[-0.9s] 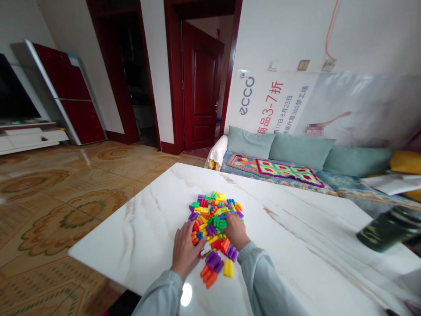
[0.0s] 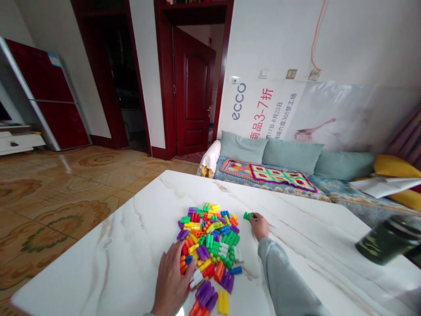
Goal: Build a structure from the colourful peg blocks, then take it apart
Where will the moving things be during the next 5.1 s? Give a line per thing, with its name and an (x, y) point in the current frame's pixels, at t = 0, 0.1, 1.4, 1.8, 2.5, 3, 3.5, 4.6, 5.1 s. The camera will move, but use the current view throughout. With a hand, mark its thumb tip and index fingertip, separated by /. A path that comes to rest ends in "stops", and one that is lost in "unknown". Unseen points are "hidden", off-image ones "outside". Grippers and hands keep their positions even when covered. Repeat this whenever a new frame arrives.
green peg block: (231, 238) (231, 238) (237, 242) (220, 247) (173, 261) (208, 278) (250, 230) (247, 217) (246, 219)
left hand: (190, 262)/(186, 242) (190, 262)/(186, 242) (191, 259)/(186, 242) (183, 258)/(179, 241) (173, 263)/(177, 261) (203, 282)/(206, 261) (174, 265)/(169, 247) (178, 266)/(172, 247) (179, 265)/(172, 248)
right hand: (249, 215)/(249, 216) (249, 215)/(248, 215) (242, 251)/(239, 241) unknown

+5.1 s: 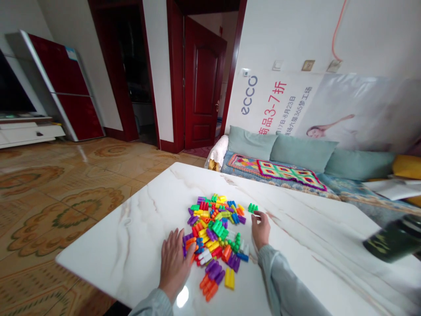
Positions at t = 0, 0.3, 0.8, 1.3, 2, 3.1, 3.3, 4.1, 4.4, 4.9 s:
green peg block: (223, 233) (222, 232) (222, 226) (254, 217) (252, 213) stops
green peg block: hidden hidden hidden (223, 232) (223, 232) (220, 228) (219, 228) (249, 216) (255, 220) (253, 216)
right hand: (252, 212)/(252, 214) (219, 228)/(225, 227) (226, 227)/(227, 225) (256, 217)/(258, 219) (256, 212)/(258, 213) (227, 236)/(224, 232) (227, 236)/(222, 228) (249, 218)/(248, 216) (259, 220)/(260, 220) (256, 216)/(257, 216)

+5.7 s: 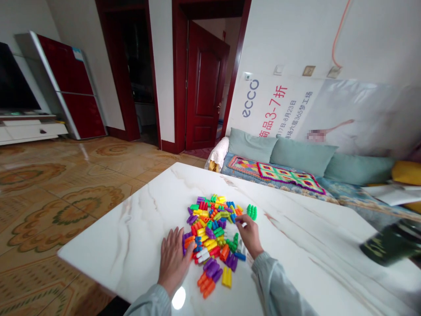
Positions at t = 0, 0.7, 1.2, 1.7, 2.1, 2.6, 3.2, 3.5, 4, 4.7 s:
green peg block: (218, 232) (217, 228) (254, 222) (253, 218) stops
green peg block: (236, 240) (236, 240) (236, 240) (236, 240) (236, 240) (236, 240) (236, 240) (236, 242) (252, 222) (251, 219)
right hand: (238, 222)/(236, 220) (221, 234)/(217, 230) (255, 221)/(257, 221) (252, 217)/(254, 218) (252, 217)/(254, 218) (252, 217)/(252, 214) (239, 218)/(239, 214) (243, 244)/(233, 238) (254, 225)/(253, 221) (254, 219)/(256, 218)

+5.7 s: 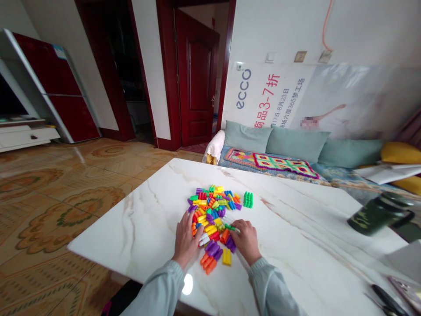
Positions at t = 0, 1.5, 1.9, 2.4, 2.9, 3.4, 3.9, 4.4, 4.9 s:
green peg block: (232, 228) (249, 209) stops
purple peg block: hidden hidden hidden hidden (212, 218) (212, 218) (219, 220) (227, 223) (236, 226)
left hand: (198, 227)/(193, 213) (201, 225)/(195, 214) (201, 225)/(196, 215) (201, 225)/(196, 214) (201, 225)/(196, 214) (202, 225)/(197, 213) (209, 215)/(209, 206) (225, 213)/(227, 214) (233, 227)/(236, 228)
right hand: (233, 232)/(230, 228) (246, 208)/(254, 203) (246, 207)/(253, 201) (250, 209)/(254, 197) (249, 207)/(254, 198) (241, 238)/(241, 232) (236, 228)/(235, 228) (237, 227)/(236, 227) (238, 232)/(238, 222)

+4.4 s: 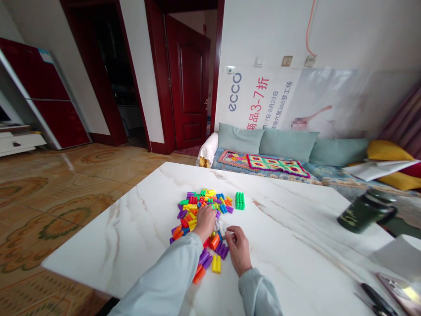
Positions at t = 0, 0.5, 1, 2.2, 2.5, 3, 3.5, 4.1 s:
purple peg block: (217, 227) (226, 230) (236, 228) (238, 229) (234, 227) (226, 221) stops
purple peg block: (201, 257) (201, 257) (201, 257) (201, 257) (201, 257) (198, 247) (199, 233) hidden
left hand: (216, 216)/(218, 218) (223, 231)/(226, 232) (210, 232)/(212, 227) (196, 236)/(200, 233) (190, 236)/(195, 232) (196, 248)/(198, 243) (196, 237)/(199, 234) (204, 248)/(206, 244)
right hand: (227, 231)/(226, 231) (229, 236)/(228, 225) (232, 232)/(239, 221) (235, 232)/(239, 222) (233, 233)/(237, 220) (225, 236)/(224, 238) stops

